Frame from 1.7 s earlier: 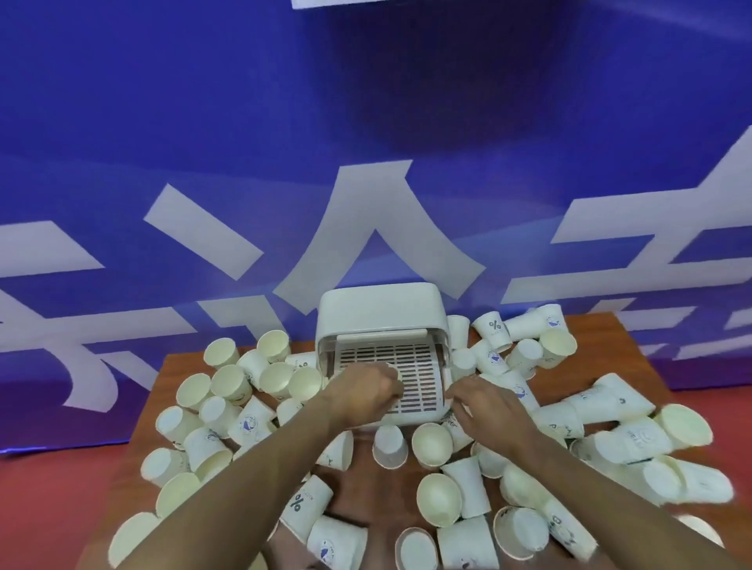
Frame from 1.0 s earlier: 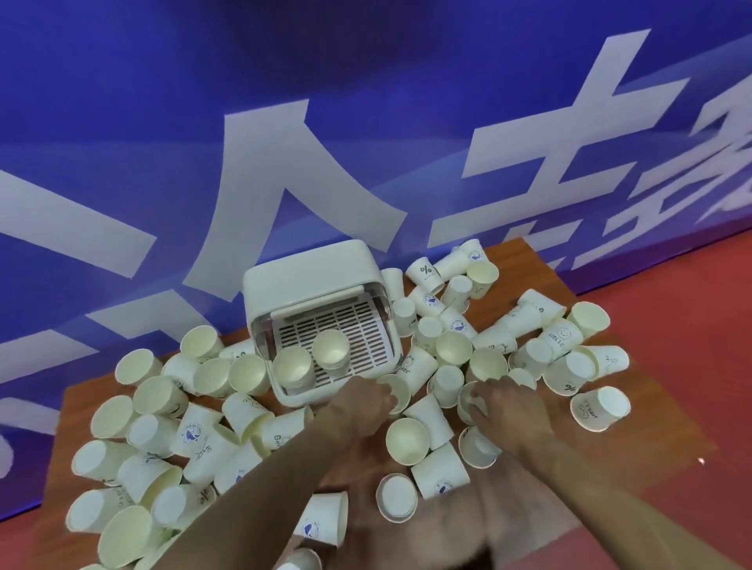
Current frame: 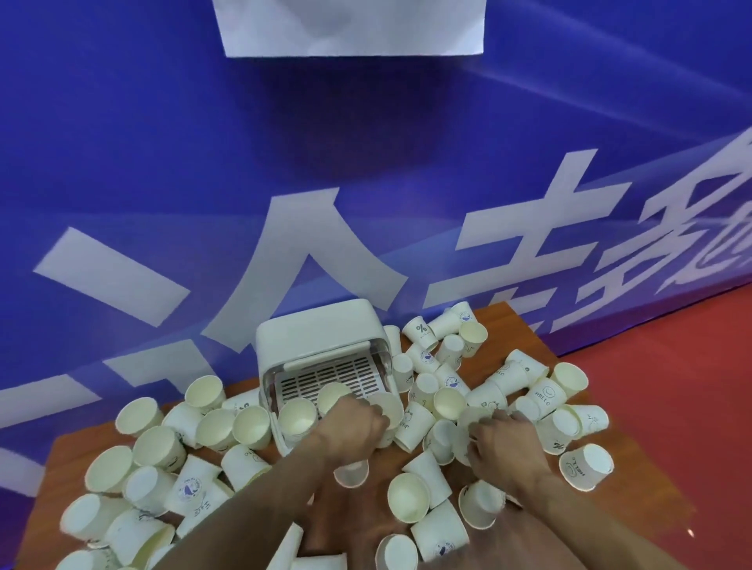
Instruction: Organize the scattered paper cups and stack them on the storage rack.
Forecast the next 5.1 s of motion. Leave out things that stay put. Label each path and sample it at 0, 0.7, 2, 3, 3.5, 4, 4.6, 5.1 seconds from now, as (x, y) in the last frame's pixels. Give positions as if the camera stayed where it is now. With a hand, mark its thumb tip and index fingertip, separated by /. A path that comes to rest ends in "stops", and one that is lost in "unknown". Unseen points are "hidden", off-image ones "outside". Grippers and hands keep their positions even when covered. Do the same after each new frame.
white paper cup: (384, 414) (284, 381) (292, 406) (300, 420) (302, 421) (300, 419) (304, 416) (308, 415)
white paper cup: (472, 431) (351, 378) (338, 383) (334, 397) stops
left hand: (370, 431)/(364, 433) (284, 394)/(274, 397) (289, 420)/(284, 426) (281, 436)/(283, 435) (283, 435)/(285, 434) (288, 426)/(288, 418) (142, 445)/(136, 458) (193, 444)/(202, 433)
right hand: (483, 461)/(492, 462) (358, 395)/(364, 398) (345, 405)/(341, 399) (329, 414)/(328, 411) (332, 422)/(330, 416) (328, 429)/(329, 414) (226, 430)/(219, 430) (250, 433)/(242, 431)

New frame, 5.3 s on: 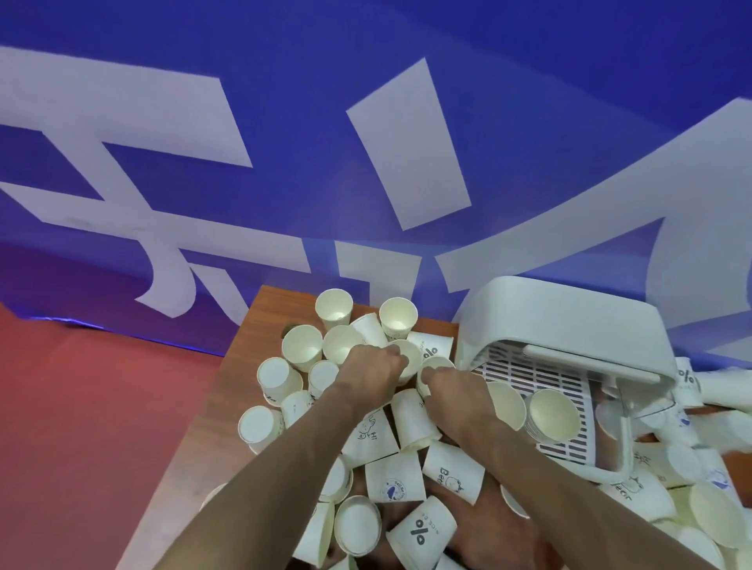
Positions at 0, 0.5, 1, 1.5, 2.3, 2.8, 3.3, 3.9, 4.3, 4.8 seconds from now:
white paper cup: (404, 360) (401, 359) (407, 354) (455, 339) (562, 401) (521, 407) (522, 407) (502, 405) stops
white paper cup: (435, 375) (435, 371) (448, 360) (501, 370) (643, 429) (587, 412) (586, 408) (574, 408) (562, 424) (547, 416)
left hand: (386, 371)/(394, 366) (384, 375)/(390, 380) (395, 374)/(390, 383) (446, 369)/(436, 380) (572, 437)/(554, 437) (520, 429)/(507, 431) (512, 428)/(504, 433) (491, 422)/(490, 417) (490, 421)/(483, 419) (486, 421)/(482, 423)
right hand: (436, 392)/(431, 385) (438, 391)/(435, 397) (452, 383)/(447, 381) (518, 406)/(517, 405) (668, 467)/(668, 467) (600, 451)/(611, 454) (599, 445)/(609, 446) (588, 446)/(593, 446) (581, 454)/(574, 449) (558, 437)/(553, 439)

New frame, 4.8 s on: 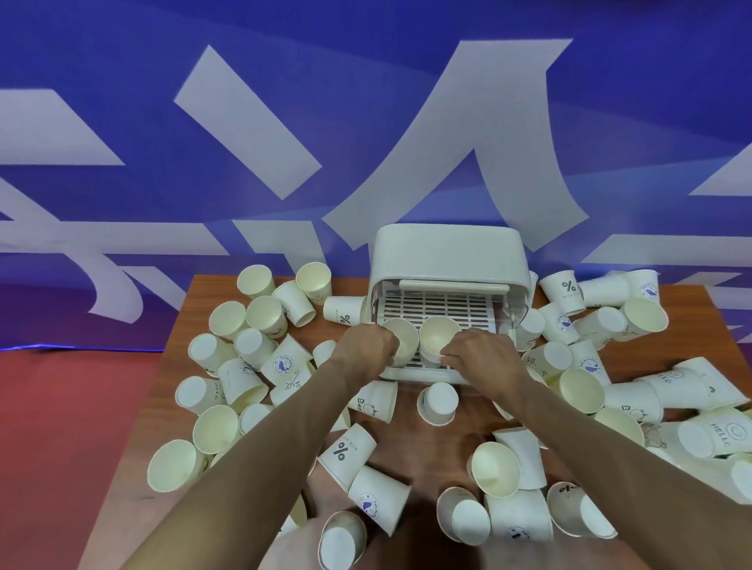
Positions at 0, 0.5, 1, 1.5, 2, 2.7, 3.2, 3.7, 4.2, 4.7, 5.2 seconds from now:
white paper cup: (228, 321) (228, 321) (228, 321) (228, 321) (228, 321) (225, 316) (225, 317) (214, 286) (273, 275) (398, 292) (427, 317)
white paper cup: (267, 316) (267, 316) (267, 316) (267, 316) (267, 316) (263, 313) (263, 310) (266, 292) (330, 281) (463, 293) (505, 321)
left hand: (384, 352)/(383, 354) (388, 342)/(389, 332) (314, 344)/(312, 348) (134, 391)/(140, 396) (188, 346)/(190, 353) (208, 329)/(210, 336) (205, 337)/(210, 340) (196, 306)/(200, 309) (251, 307)/(252, 309) (380, 321)/(381, 316) (419, 332)/(410, 334)
right hand: (442, 352)/(444, 356) (452, 363)/(448, 347) (419, 368)/(415, 367) (281, 380)/(276, 367) (274, 335)/(269, 327) (277, 316)/(268, 315) (276, 314)/(274, 320) (277, 305)/(282, 309) (330, 297)/(342, 294) (478, 319)/(483, 323) (517, 342)/(516, 338)

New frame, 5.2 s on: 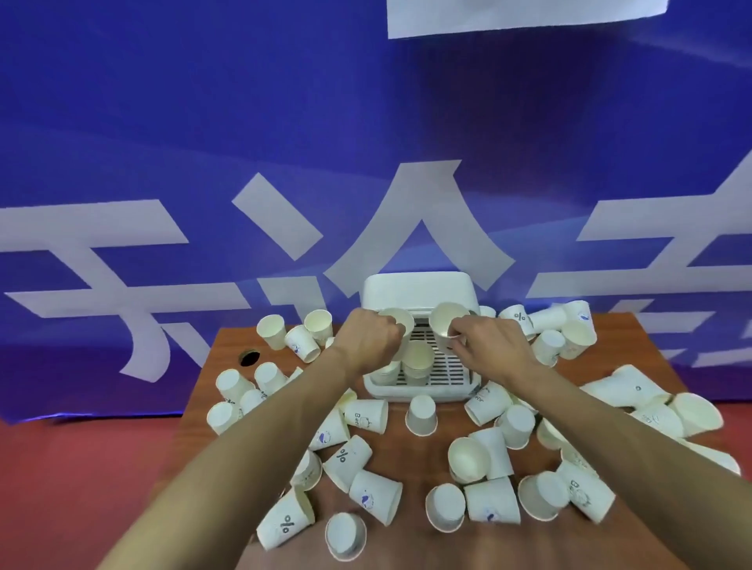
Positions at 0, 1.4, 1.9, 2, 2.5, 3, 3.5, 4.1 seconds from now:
white paper cup: (396, 327) (380, 344) (382, 358) stops
white paper cup: (448, 324) (420, 339) (418, 340) (418, 342) (418, 349) stops
left hand: (391, 335)/(385, 338) (382, 348)/(375, 356) (383, 361)/(375, 367) (385, 364)/(376, 368) (385, 366)/(379, 366) (379, 366)/(378, 364) (318, 354)/(318, 356) (177, 457)/(182, 459)
right hand: (456, 337)/(458, 337) (432, 356)/(432, 350) (429, 358)/(428, 352) (428, 360)/(428, 354) (423, 363)/(423, 361) (416, 363)/(421, 368) (366, 365)/(372, 370) (251, 427)/(250, 425)

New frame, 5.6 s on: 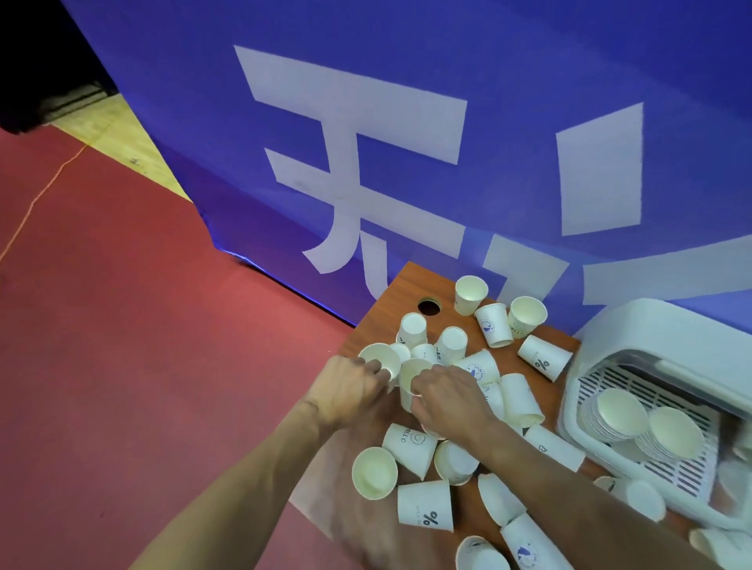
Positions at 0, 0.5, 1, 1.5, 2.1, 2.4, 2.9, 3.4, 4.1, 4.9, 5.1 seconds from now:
white paper cup: (380, 364) (465, 342) (629, 391) (635, 394) (617, 407) (605, 413) (599, 410) (602, 414) (604, 414) (614, 404) (630, 391)
white paper cup: (415, 381) (538, 381) (723, 457) outside (724, 439) (724, 438) (690, 438) (670, 435) (675, 437) (676, 424) (683, 411)
stack of white paper cups: (612, 417) (612, 417) (612, 417) hidden hidden hidden hidden hidden (620, 421) (633, 411) (649, 399)
stack of white paper cups: (667, 436) (667, 436) (667, 436) (667, 436) (667, 436) (667, 436) hidden hidden (676, 443) (678, 428) (684, 416)
left hand: (385, 381)/(364, 393) (472, 366)/(454, 368) (657, 422)/(628, 417) (668, 418)/(639, 413) (622, 430)/(610, 427) (634, 432)/(609, 419) (613, 418)/(599, 412) (616, 421)/(603, 413) (601, 428)/(620, 409) (637, 431)/(631, 378) (642, 417)/(649, 365)
right hand: (421, 397)/(427, 402) (543, 411)/(546, 413) (727, 492)/(730, 493) outside (724, 469)/(725, 465) (722, 468)/(724, 463) (689, 461)/(687, 457) (664, 447)/(663, 442) (678, 466)/(692, 439) (650, 436)/(691, 408) (660, 421)/(697, 403)

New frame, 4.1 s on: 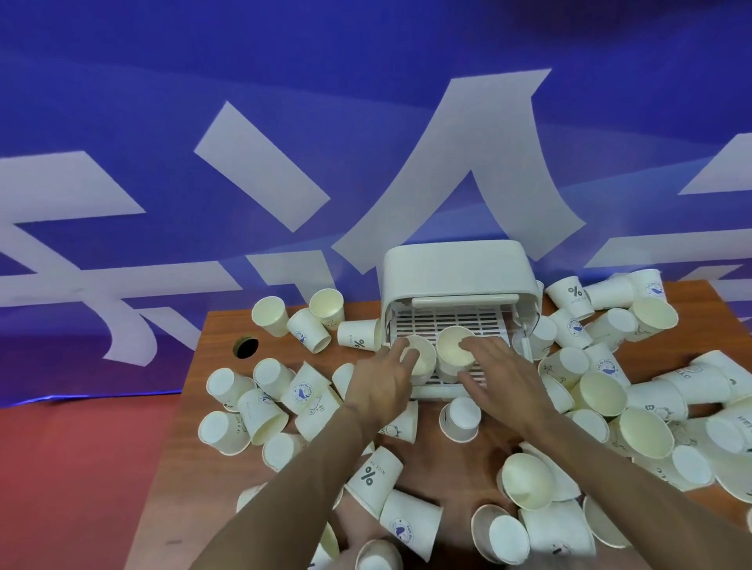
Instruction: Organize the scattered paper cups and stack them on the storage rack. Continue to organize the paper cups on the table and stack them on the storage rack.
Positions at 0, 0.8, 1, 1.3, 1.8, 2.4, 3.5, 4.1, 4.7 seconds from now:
white paper cup: (416, 357) (425, 342) (431, 326) (429, 317) hidden hidden hidden hidden hidden
white paper cup: (456, 350) (461, 334) (463, 321) (458, 316) hidden hidden hidden hidden hidden
stack of white paper cups: (416, 363) (425, 346) (431, 329) (430, 319) (426, 314) (438, 317) stops
stack of white paper cups: (455, 356) (460, 338) (462, 324) (458, 318) stops
left hand: (404, 380)/(411, 353) (435, 360)/(412, 319) (436, 345)/(418, 301) (427, 326)/(416, 298) (422, 316)/(415, 307) (430, 335)/(425, 304) (647, 385)/(643, 377) (616, 406)/(609, 400) (611, 412)/(608, 410)
right hand: (463, 374)/(462, 346) (445, 358)/(462, 316) (448, 341)/(467, 308) (447, 327)/(462, 314) (443, 318)/(455, 313) (462, 345)/(476, 306) outside (666, 457)/(647, 428) (665, 475)/(664, 470)

